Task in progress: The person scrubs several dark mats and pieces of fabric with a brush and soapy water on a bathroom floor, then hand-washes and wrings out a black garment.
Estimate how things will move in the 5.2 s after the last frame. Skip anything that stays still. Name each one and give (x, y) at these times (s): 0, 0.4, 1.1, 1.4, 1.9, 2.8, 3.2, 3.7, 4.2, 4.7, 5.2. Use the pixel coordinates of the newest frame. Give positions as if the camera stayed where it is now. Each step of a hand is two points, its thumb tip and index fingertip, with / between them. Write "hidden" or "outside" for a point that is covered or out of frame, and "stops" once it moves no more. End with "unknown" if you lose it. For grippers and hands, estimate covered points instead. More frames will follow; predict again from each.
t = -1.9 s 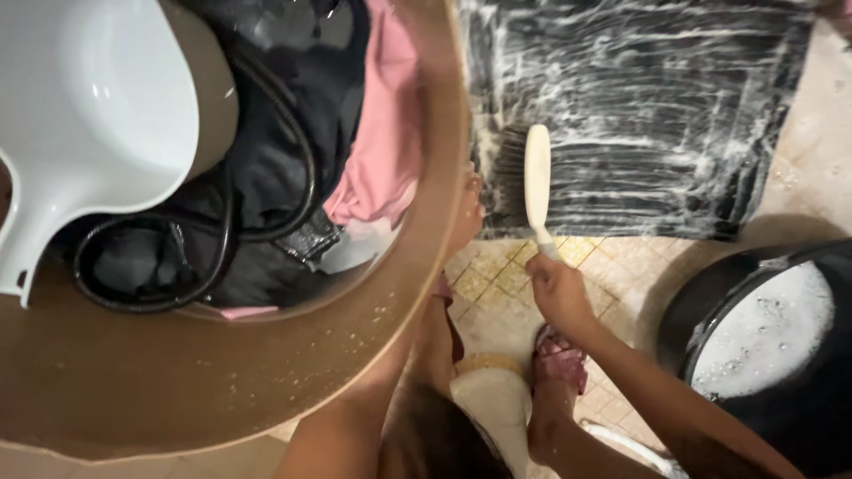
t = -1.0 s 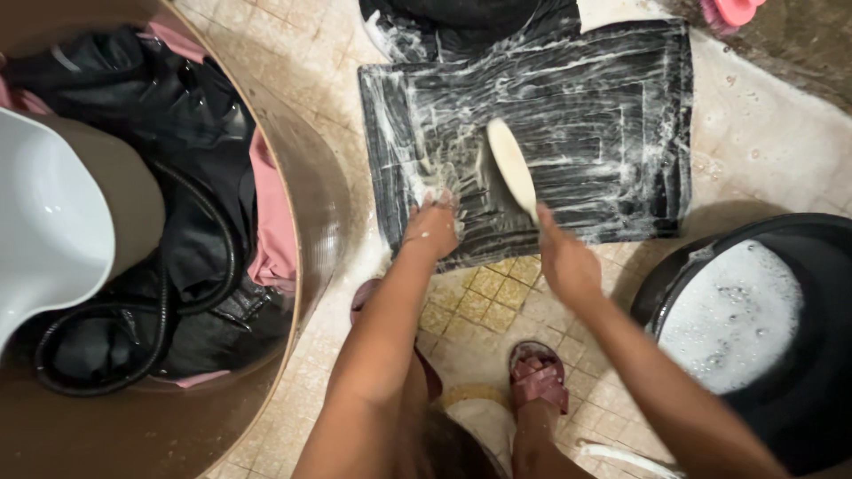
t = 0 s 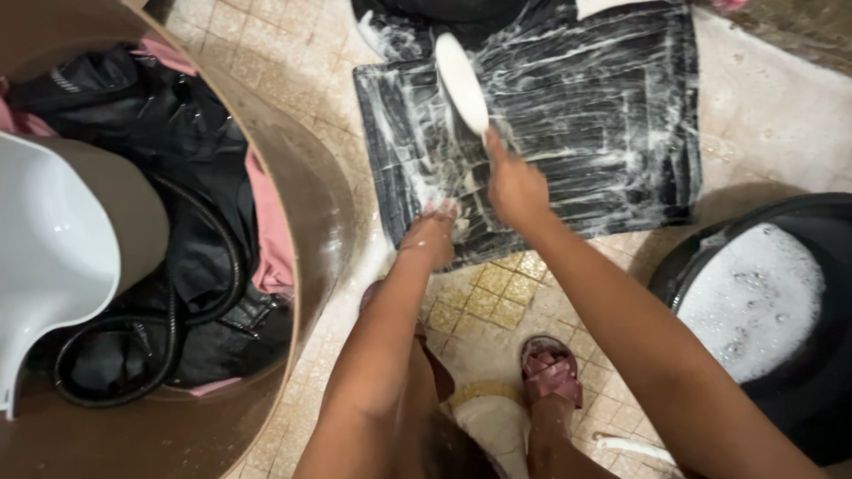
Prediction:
white long-handled scrub brush: (467, 100) (505, 241) (436, 119) (489, 276) (444, 139) (518, 132) (557, 222) (553, 128) (558, 178) (575, 192) (571, 66)
left hand: (441, 241)/(453, 204) (436, 256)/(446, 216) (434, 257)/(440, 224) (430, 249)/(434, 237) (439, 237)/(436, 238) (455, 234)/(467, 204) (451, 238)/(467, 204) (453, 240)/(469, 204) (465, 232)/(484, 195) (458, 251)/(479, 211) (456, 248)/(477, 212)
right hand: (501, 170)/(492, 131) (539, 309)/(531, 271) (476, 189)/(468, 147) (541, 342)/(521, 296) (504, 200)/(483, 162) (549, 211)/(545, 166) (586, 295)/(584, 256) (580, 212)/(582, 166) (570, 255)/(580, 217) (606, 266)/(608, 226) (585, 123)/(588, 79)

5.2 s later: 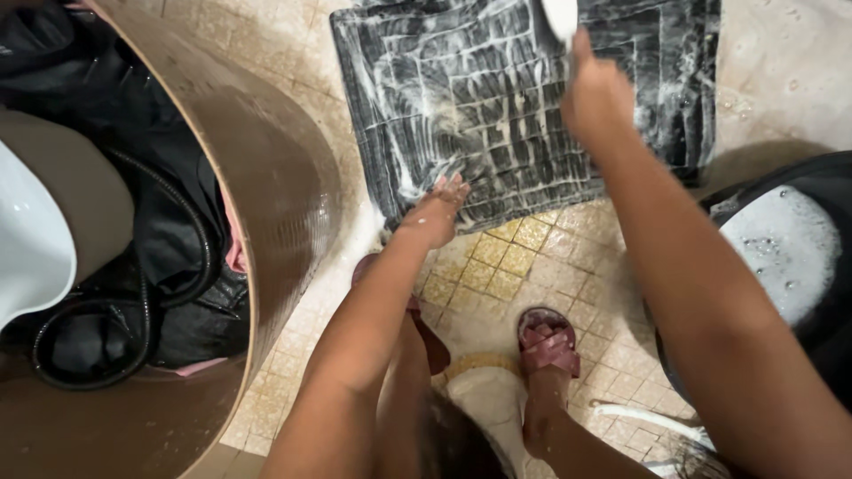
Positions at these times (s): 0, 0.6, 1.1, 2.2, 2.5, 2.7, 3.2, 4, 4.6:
white long-handled scrub brush: (562, 16) (601, 206) (613, 28) (714, 115) (759, 194) (797, 117) (649, 108) (520, 74) (459, 76)
left hand: (442, 224)/(465, 185) (454, 214)/(465, 177) (450, 208)/(464, 160) (587, 250)/(597, 142) (678, 359)/(678, 239) (753, 382)/(731, 299) (552, 138)/(524, 38) (551, 91)/(531, 9) (578, 97)/(555, 48)
right hand: (577, 82)/(581, 30) (616, 290)/(622, 248) (632, 89)/(628, 59) (743, 236)/(769, 158) (766, 356)/(809, 267) (761, 299)/(826, 204) (645, 200)/(673, 153) (518, 168)/(532, 142) (510, 194)/(515, 186)

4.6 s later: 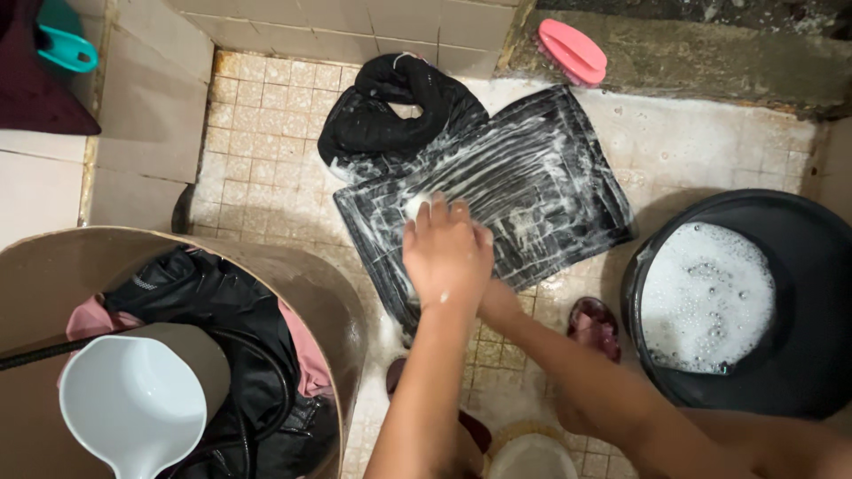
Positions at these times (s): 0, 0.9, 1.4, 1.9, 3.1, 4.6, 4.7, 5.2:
white long-handled scrub brush: (421, 209) (581, 217) (512, 254) (450, 314) (427, 304) hidden (330, 202) (441, 364)
left hand: (476, 225)/(458, 205) (475, 231)/(461, 217) (470, 241)/(454, 218) (425, 278)/(405, 259) (384, 288)/(364, 267) (359, 281)/(339, 255) (351, 281)/(337, 257) (375, 279)/(345, 254)
right hand: (482, 280)/(485, 273) (586, 275)/(595, 252) (542, 318)/(545, 315) (497, 368)/(488, 337) (466, 364)/(455, 340) (420, 318)/(411, 288) (385, 277)/(379, 248) (477, 400)/(461, 368)

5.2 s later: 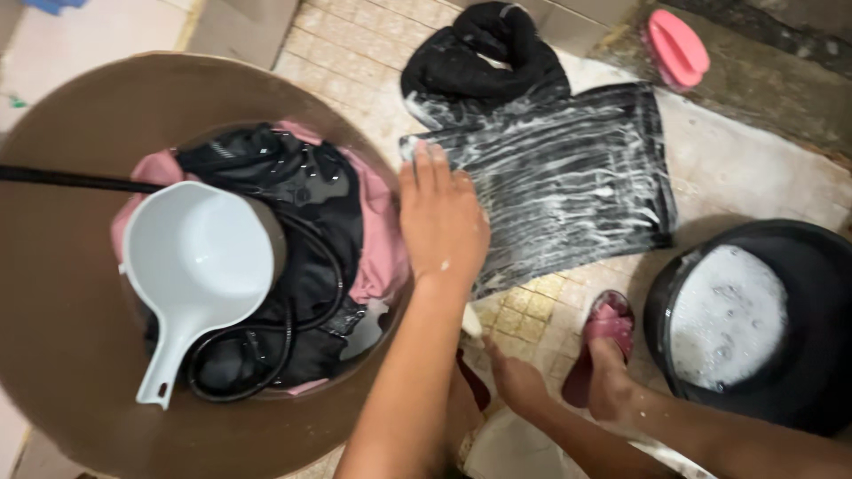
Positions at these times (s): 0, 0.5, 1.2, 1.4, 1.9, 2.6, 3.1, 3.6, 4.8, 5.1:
white long-handled scrub brush: (470, 321) (499, 173) (573, 156) (585, 149) (627, 156) (660, 164) (587, 209) (520, 250) (626, 238) (531, 263)
left hand: (478, 204)/(453, 173) (507, 218)/(486, 179) (555, 215)/(542, 175) (560, 211)/(547, 171) (572, 201)/(561, 171) (559, 202)/(548, 170) (564, 204)/(551, 173) (568, 204)/(552, 172) (586, 205)/(574, 183) (595, 209)/(581, 188)
right hand: (499, 361)/(490, 328) (534, 213)/(532, 204) (584, 218)/(581, 221) (579, 213)/(579, 219) (620, 223)/(615, 221) (646, 222)/(643, 226) (517, 302)/(503, 294) (529, 265)/(534, 271) (606, 290)/(611, 294) (541, 317)/(544, 317)

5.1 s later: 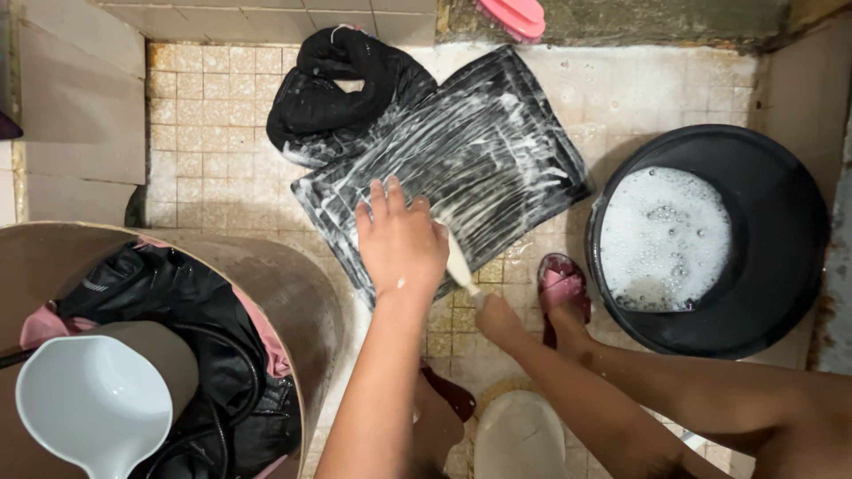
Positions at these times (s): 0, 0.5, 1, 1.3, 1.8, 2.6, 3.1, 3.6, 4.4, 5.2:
white long-handled scrub brush: (457, 262) (453, 280) (503, 230) (433, 308) (547, 184) (420, 219) (462, 161) (308, 222) (501, 107) (399, 166)
left hand: (433, 224)/(417, 207) (433, 228)/(418, 213) (437, 219)/(423, 200) (427, 215)/(414, 200) (415, 225)/(400, 205) (393, 239)/(376, 218) (367, 242)/(351, 224) (368, 243)/(350, 226) (363, 237)/(346, 223) (368, 252)/(348, 232)
right hand: (482, 312)/(487, 310) (500, 301)/(505, 298) (506, 286)/(512, 289) (452, 339)/(457, 337) (550, 237)/(555, 242) (457, 258)/(461, 256) (476, 212)/(481, 215) (359, 273)/(365, 246) (520, 154)/(519, 131) (430, 193)/(444, 197)

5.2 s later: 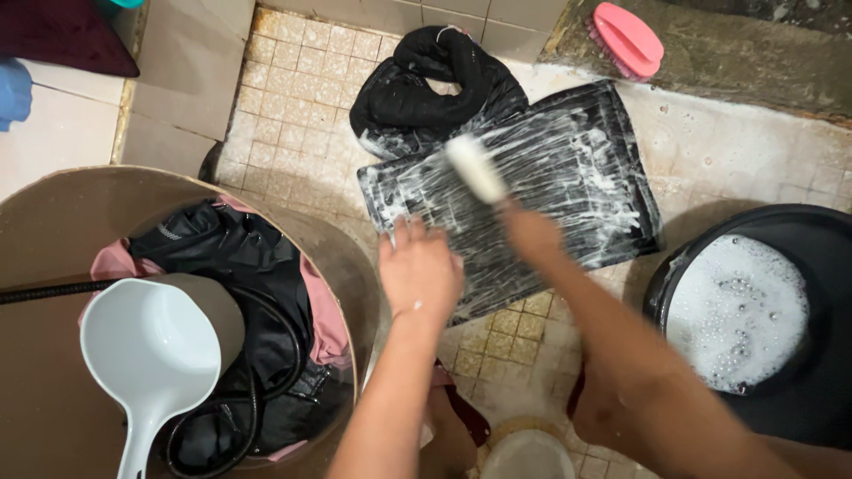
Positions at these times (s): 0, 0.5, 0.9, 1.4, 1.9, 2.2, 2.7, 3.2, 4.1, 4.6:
white long-handled scrub brush: (482, 177) (476, 181) (538, 153) (485, 195) (389, 232) (458, 312) (380, 170) (456, 340) (509, 214) (539, 143)
left hand: (452, 257)/(436, 233) (463, 247)/(446, 227) (473, 240)/(458, 222) (450, 246)/(435, 226) (446, 246)/(432, 224) (438, 251)/(422, 232) (417, 253)/(410, 236) (419, 254)/(413, 239) (456, 248)/(450, 224) (485, 231)/(480, 215)
right hand: (507, 210)/(518, 216) (491, 224)/(495, 222) (561, 196)/(563, 193) (487, 244)/(500, 223) (446, 309)/(449, 304) (490, 355)/(482, 324) (392, 226)/(401, 198) (469, 365)/(468, 335) (499, 339)/(491, 312) (562, 181)/(570, 171)

